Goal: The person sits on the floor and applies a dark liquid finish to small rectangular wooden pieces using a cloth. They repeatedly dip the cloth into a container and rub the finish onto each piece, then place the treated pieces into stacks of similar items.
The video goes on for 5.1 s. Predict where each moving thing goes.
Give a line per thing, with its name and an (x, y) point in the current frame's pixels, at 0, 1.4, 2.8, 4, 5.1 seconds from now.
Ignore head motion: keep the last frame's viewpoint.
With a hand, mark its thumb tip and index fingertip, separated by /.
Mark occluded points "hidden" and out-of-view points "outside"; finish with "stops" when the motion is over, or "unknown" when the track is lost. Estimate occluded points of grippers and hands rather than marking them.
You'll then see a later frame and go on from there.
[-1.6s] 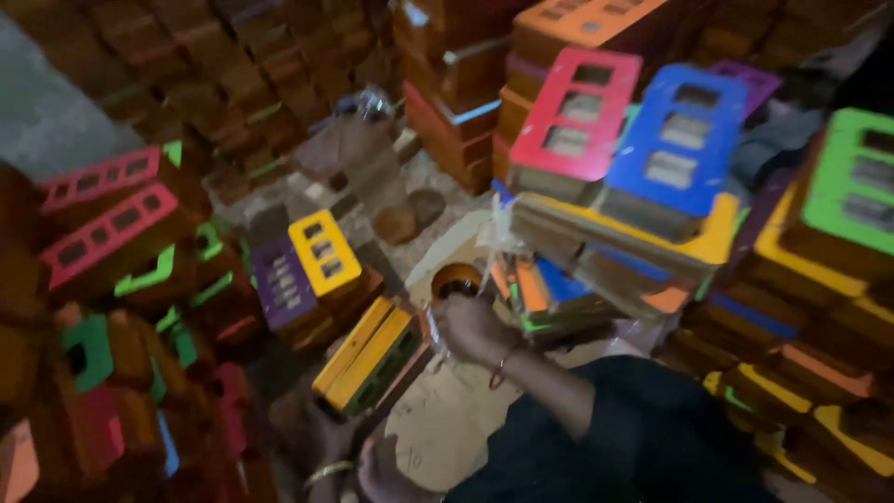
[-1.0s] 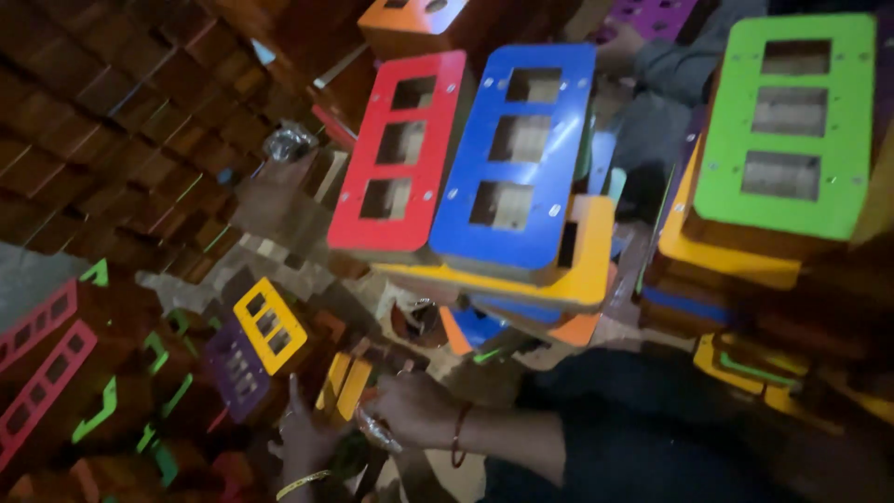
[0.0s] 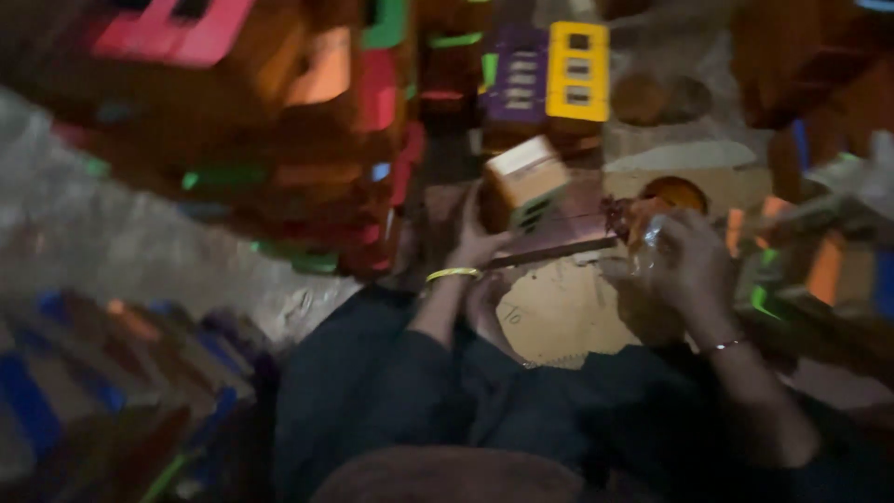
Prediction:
wooden box with green faceplate: (532, 193) (544, 193) (559, 185) (572, 205) (522, 224)
wooden box with orange faceplate: (514, 168) (524, 183) (544, 161) (593, 142) (516, 202)
stained cloth in plastic wrap: (636, 232) (532, 177) (621, 154) (636, 175) (627, 301)
left hand: (512, 235)/(478, 181) (542, 225)/(506, 166) (535, 228)/(507, 171) (556, 251)/(558, 205) (508, 249)/(497, 194)
right hand: (641, 243)/(642, 220) (553, 172)/(540, 169) (616, 159)/(615, 147) (680, 241)/(661, 189) (635, 325)/(639, 299)

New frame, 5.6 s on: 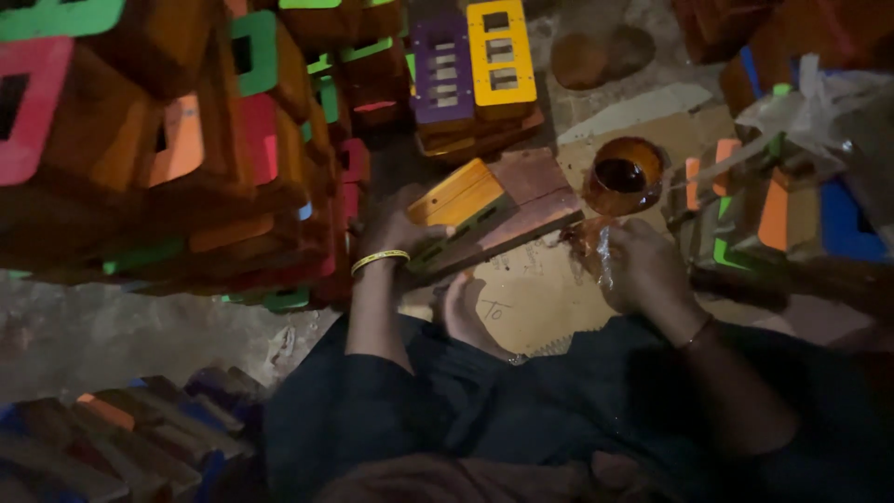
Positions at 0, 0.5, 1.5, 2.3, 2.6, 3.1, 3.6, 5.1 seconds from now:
wooden box with green faceplate: (458, 217) (485, 182) (477, 204) (457, 215) (457, 215) (461, 216) (452, 219) (451, 81)
wooden box with orange faceplate: (444, 191) (465, 169) (464, 177) (499, 26) (470, 24) (462, 22) stops
stained cloth in plastic wrap: (594, 246) (596, 248) (599, 252) (539, 261) (540, 257) (553, 256) (545, 262) (555, 248)
left hand: (452, 237)/(422, 184) (416, 174)/(399, 135) (440, 182)/(436, 195) (464, 47)/(455, 37) (451, 41)/(453, 29) (449, 263)/(418, 189) (432, 223)/(412, 195) (466, 81)/(440, 44)
right hand: (604, 258)/(602, 233) (451, 210)/(446, 193) (615, 259)/(623, 248) (557, 266)/(543, 256) (564, 262)/(553, 256) (565, 264)/(564, 253) (562, 267)/(557, 253) (561, 258)/(550, 247)

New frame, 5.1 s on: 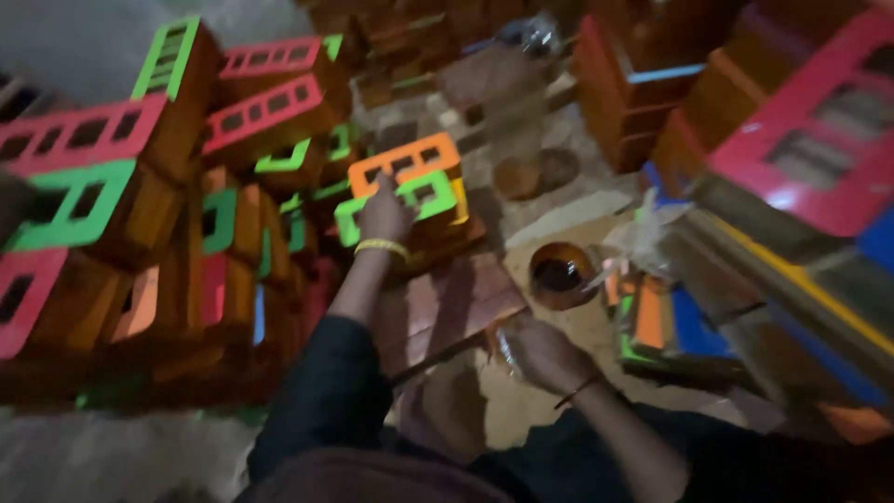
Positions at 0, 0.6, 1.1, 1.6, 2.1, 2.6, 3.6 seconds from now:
wooden box with green faceplate: (400, 210) (420, 204) stops
stained cloth in plastic wrap: (501, 345) (497, 351) (503, 341) (504, 343) (507, 351) (510, 327) (525, 331)
wooden box with red faceplate: (817, 140) (817, 140) (741, 124) (426, 257) (419, 296) stops
wooden box with blue faceplate: hidden outside outside outside outside outside (442, 335)
left hand: (412, 208)/(387, 183) (449, 174)/(438, 157) (697, 276)/(793, 197) (383, 315)/(339, 291) (385, 331)/(358, 289) (731, 213)/(665, 115) (433, 378)/(415, 299)
right hand: (507, 354)/(497, 345) (499, 356)/(493, 351) (506, 338)/(502, 335) (502, 340)/(504, 339) (504, 351)/(503, 351) (509, 325)/(511, 330) (528, 335)/(526, 329)

